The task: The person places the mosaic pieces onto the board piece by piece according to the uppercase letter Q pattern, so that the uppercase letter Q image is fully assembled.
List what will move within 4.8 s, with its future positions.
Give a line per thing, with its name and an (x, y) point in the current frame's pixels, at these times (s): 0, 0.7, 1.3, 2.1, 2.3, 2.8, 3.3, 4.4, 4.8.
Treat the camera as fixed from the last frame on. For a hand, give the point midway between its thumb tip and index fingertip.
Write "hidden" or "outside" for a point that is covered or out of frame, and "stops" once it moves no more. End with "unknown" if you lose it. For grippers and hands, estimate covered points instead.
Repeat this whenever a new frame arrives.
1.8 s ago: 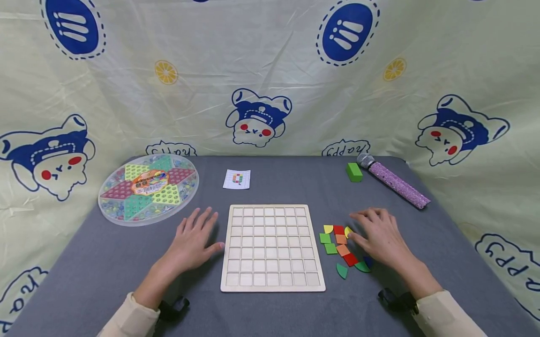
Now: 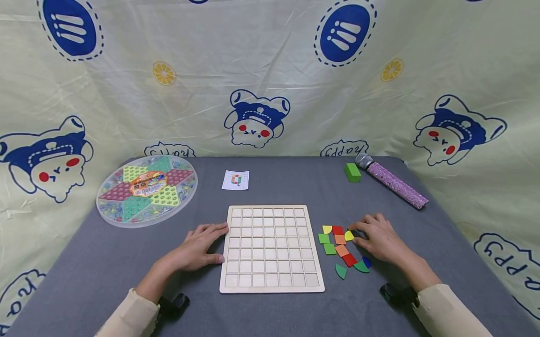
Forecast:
yellow quarter-circle mosaic piece: (349, 236) (350, 236) (323, 227) (280, 223) (274, 222) (262, 221) stops
right hand: (357, 234) (361, 234) (334, 227) (293, 222) (286, 222) (275, 219) (271, 221) (286, 221) (310, 224)

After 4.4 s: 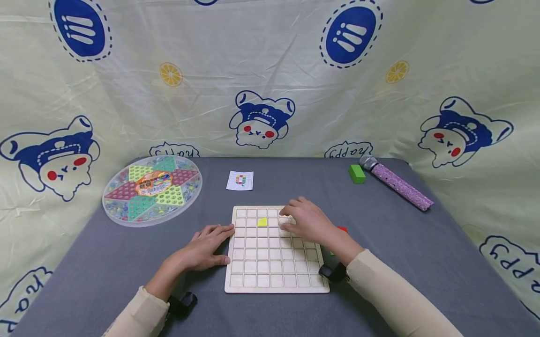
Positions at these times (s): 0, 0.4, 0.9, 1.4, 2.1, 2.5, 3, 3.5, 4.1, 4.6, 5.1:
red square mosaic piece: (354, 261) (354, 261) (354, 261) (354, 261) (354, 262) (354, 263) (346, 257) (319, 245) (288, 231) (279, 223) (274, 221)
right hand: (290, 221) (314, 224) (344, 239) (359, 256) (363, 262) (365, 263) (356, 257) (331, 246) (301, 231) (292, 222) (287, 221)

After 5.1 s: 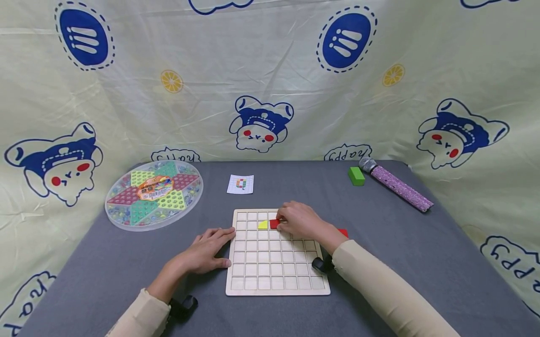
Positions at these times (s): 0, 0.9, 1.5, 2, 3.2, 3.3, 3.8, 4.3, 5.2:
yellow quarter-circle mosaic piece: (331, 232) (331, 232) (331, 232) (331, 232) (329, 230) (328, 229) (325, 228) (324, 227) (289, 222)
right hand: (287, 224) (288, 223) (312, 220) (332, 224) (342, 235) (341, 233) (333, 229) (330, 227) (297, 223)

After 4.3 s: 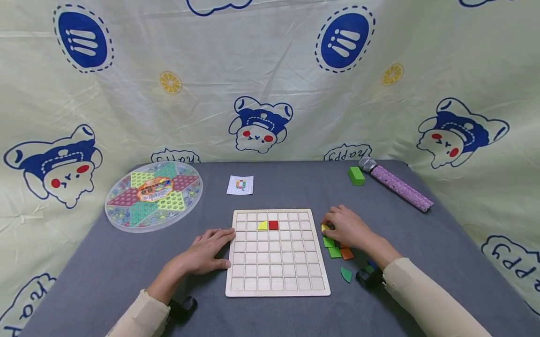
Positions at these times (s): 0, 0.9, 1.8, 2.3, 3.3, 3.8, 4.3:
yellow quarter-circle mosaic piece: (324, 227) (289, 222) (283, 224) stops
right hand: (330, 228) (297, 223) (289, 225) (290, 225) (325, 235) (331, 243) (337, 243)

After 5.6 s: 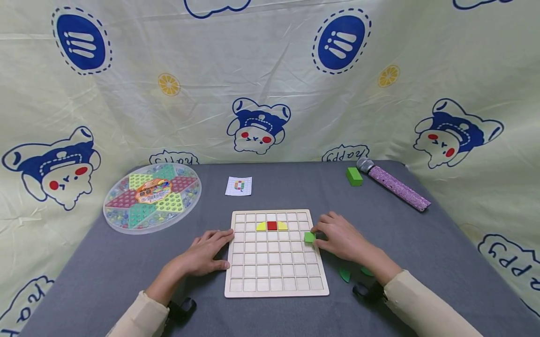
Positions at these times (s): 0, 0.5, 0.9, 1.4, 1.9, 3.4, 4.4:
light green square mosaic piece: (310, 238) (288, 235) (284, 235) stops
right hand: (321, 237) (301, 233) (297, 234) (296, 235) (297, 234) (349, 253) (353, 254)

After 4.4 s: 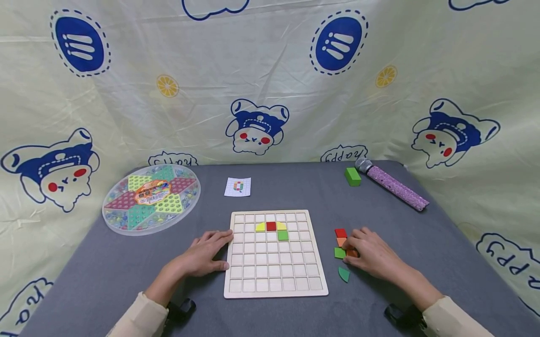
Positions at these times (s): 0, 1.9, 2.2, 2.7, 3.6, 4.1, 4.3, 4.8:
light green square mosaic piece: (340, 253) (284, 245) stops
right hand: (352, 254) (298, 244) (297, 245) (298, 244) (343, 242) (357, 253) (360, 255) (363, 257)

